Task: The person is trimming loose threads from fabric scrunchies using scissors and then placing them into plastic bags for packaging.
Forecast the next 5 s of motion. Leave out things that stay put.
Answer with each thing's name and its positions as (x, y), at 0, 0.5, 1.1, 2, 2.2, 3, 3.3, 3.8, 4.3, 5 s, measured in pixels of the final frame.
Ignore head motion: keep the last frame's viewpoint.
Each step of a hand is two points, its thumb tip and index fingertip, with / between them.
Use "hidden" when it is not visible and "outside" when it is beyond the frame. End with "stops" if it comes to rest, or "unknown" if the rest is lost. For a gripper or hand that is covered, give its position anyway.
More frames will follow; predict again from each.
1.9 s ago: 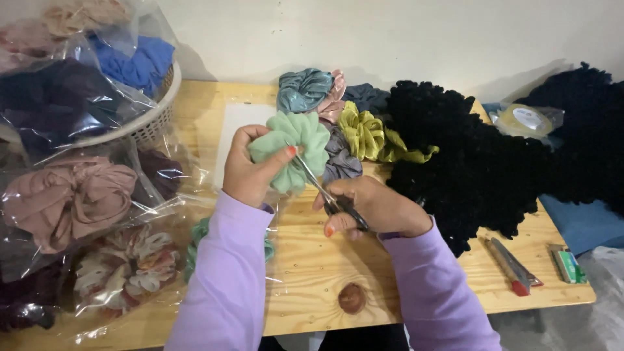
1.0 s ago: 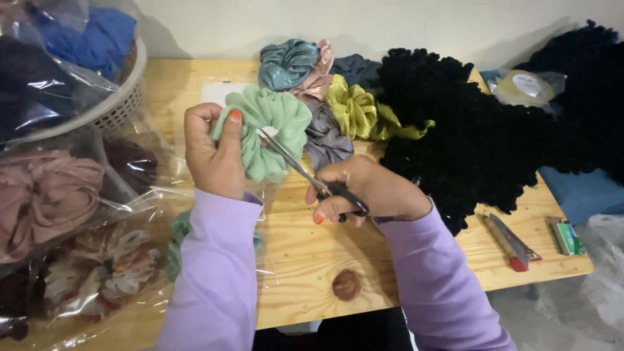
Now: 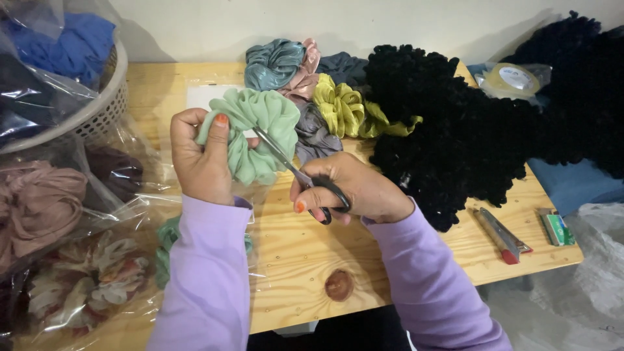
mint green scrunchie: (251, 136) (237, 127) (298, 145) (247, 133) (252, 132) (256, 129) (275, 138) (258, 130) (305, 143) (293, 144)
black-handled scissors: (302, 178) (305, 189) (344, 110) (318, 184) (319, 189) (311, 180) (316, 179) (347, 173) (357, 79) (362, 82)
left hand: (226, 109)/(219, 114) (214, 109)/(201, 112) (286, 149)/(278, 129) (220, 106)/(227, 131) (220, 110)/(226, 129) (231, 118)/(227, 117) (246, 130)/(240, 135) (243, 134)/(217, 104) (301, 160)/(280, 141) (287, 167)/(284, 116)
right hand: (288, 210)/(298, 204) (295, 225)/(310, 212) (306, 144)/(331, 110) (309, 232)/(311, 205) (311, 234)/(315, 212) (297, 215)/(309, 206) (294, 208)/(305, 198) (311, 196)/(307, 127) (306, 117)/(333, 87) (308, 121)/(333, 89)

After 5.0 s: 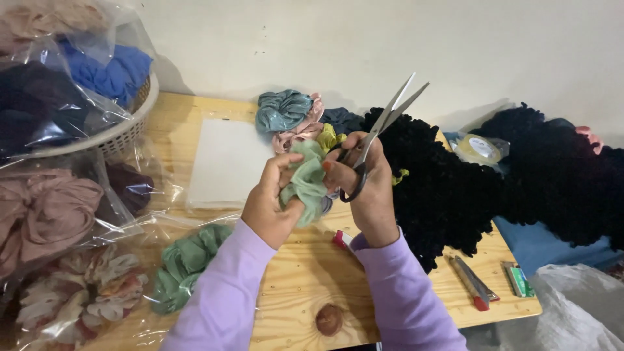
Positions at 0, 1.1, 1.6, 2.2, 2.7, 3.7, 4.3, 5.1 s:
mint green scrunchie: (306, 182) (295, 179) (308, 199) (287, 191) (280, 183) (286, 186) (290, 174) (302, 188)
black-handled scissors: (371, 139) (354, 141) (367, 140) (343, 183) (326, 233) (323, 233) (356, 175) (353, 147)
left hand: (296, 201)/(301, 158) (287, 181)/(282, 162) (291, 193)/(294, 165) (280, 168)/(275, 177) (272, 156)/(271, 162) (277, 163)/(275, 166) (283, 167)/(277, 156) (286, 194)/(290, 165)
right hand: (324, 165)/(345, 142) (312, 179)/(327, 146) (336, 163)/(347, 146) (319, 207)/(325, 174) (317, 264)/(318, 255) (306, 260)/(310, 251) (318, 205)/(338, 138) (312, 176)/(332, 156)

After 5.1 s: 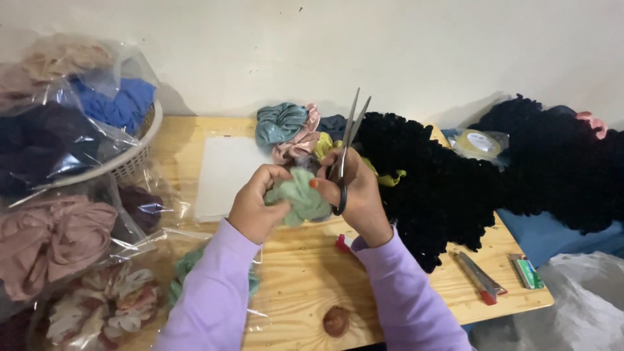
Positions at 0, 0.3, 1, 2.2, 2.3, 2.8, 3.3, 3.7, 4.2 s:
mint green scrunchie: (300, 196) (293, 194) (301, 202) (275, 183) (265, 174) (257, 177) (267, 178) (267, 180) (256, 164)
black-handled scissors: (344, 153) (345, 155) (341, 166) (335, 174) (317, 186) (310, 223) (308, 216) stops
left hand: (287, 202)/(288, 175) (288, 204)/(286, 173) (299, 198)/(292, 184) (261, 178)/(265, 168) (270, 180)/(247, 161) (241, 165)/(240, 166) (249, 166)/(253, 161) (252, 167)/(254, 161) (245, 172)/(235, 167)
right hand: (307, 183)/(325, 163) (304, 190)/(321, 164) (308, 189)/(323, 170) (306, 196)/(316, 163) (300, 218)/(301, 186) (305, 259)/(314, 244) (299, 251)/(305, 238) (297, 245)/(304, 235) (298, 246)/(307, 236)

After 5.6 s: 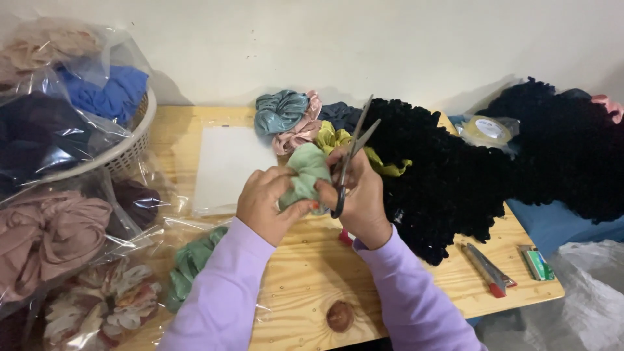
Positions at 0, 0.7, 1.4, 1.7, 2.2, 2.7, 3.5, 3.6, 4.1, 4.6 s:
mint green scrunchie: (306, 178) (312, 192) (295, 206) (305, 207) (298, 193) (307, 194) (303, 199) (304, 197) (303, 207) (303, 207)
black-handled scissors: (349, 156) (369, 147) (337, 176) (342, 161) (340, 165) (355, 149) (351, 148) (353, 149) (341, 157) (347, 154)
left hand: (315, 203)/(297, 190) (310, 201)/(301, 205) (273, 164)/(300, 190) (302, 191)/(292, 186) (274, 177)/(272, 160) (283, 186)/(278, 183) (287, 191)/(278, 191) (278, 188)/(272, 188) (301, 197)/(287, 190) (287, 188)/(299, 169)
right hand: (316, 183)/(331, 160) (333, 166)/(348, 151) (303, 204)/(319, 165) (308, 188)/(322, 161) (308, 192)/(319, 152) (323, 179)/(336, 148) (322, 181)/(331, 152) (322, 180)/(333, 150) (312, 188)/(321, 158) (313, 183)/(325, 156)

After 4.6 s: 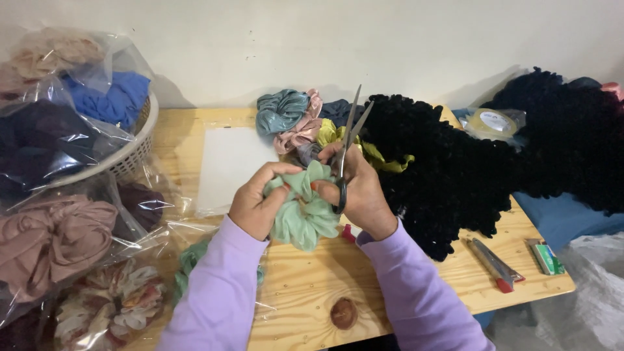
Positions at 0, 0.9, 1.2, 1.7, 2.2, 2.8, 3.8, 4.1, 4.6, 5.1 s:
mint green scrunchie: (303, 206) (281, 193) (284, 204) (286, 203) (295, 205) (291, 202) (264, 175) (261, 169) (267, 174) (242, 162)
black-handled scissors: (345, 151) (324, 194) (304, 205) (306, 213) (329, 170) (332, 158) (329, 223) (323, 219) (328, 215) (346, 219)
left hand: (287, 187)/(297, 168) (265, 180)/(280, 172) (301, 188)/(298, 187) (296, 195)/(295, 192) (300, 195)/(284, 157) (295, 191)/(289, 178) (254, 175)/(252, 169) (250, 173)/(246, 166) (254, 176)/(256, 170) (215, 152)/(227, 143)
right hand: (312, 182)/(324, 155) (300, 220)/(302, 192) (301, 247)/(301, 230) (324, 256)/(293, 226) (309, 191)/(320, 166) (311, 187)/(317, 162) (330, 254)/(328, 235) (323, 253)/(328, 236) (326, 252)/(330, 245) (346, 256)/(341, 233)

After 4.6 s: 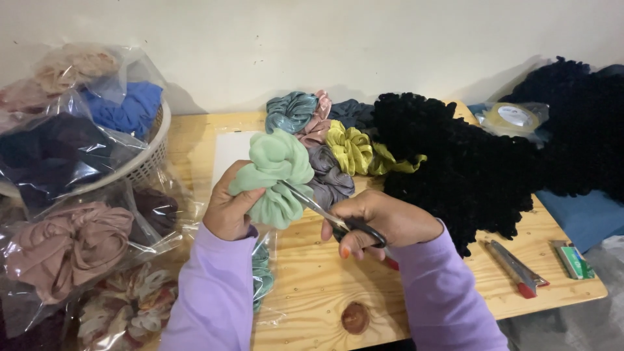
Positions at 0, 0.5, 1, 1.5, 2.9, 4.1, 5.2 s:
mint green scrunchie: (274, 178) (248, 168) (300, 200) (291, 189) (306, 196) (309, 201) (303, 184)
black-handled scissors: (334, 219) (353, 223) (339, 156) (331, 141) (338, 150) (350, 134) (318, 165)
left hand: (261, 181)/(263, 175) (221, 159)/(234, 149) (280, 200)/(292, 168) (284, 187)/(280, 179) (310, 202)/(285, 196) (295, 204)/(305, 178) (288, 189)/(292, 172)
right hand: (333, 257)/(337, 249) (353, 260)/(349, 237) (318, 183)/(327, 156) (308, 167)/(319, 144) (317, 174)/(325, 155) (322, 167)/(329, 146) (301, 193)/(307, 164)

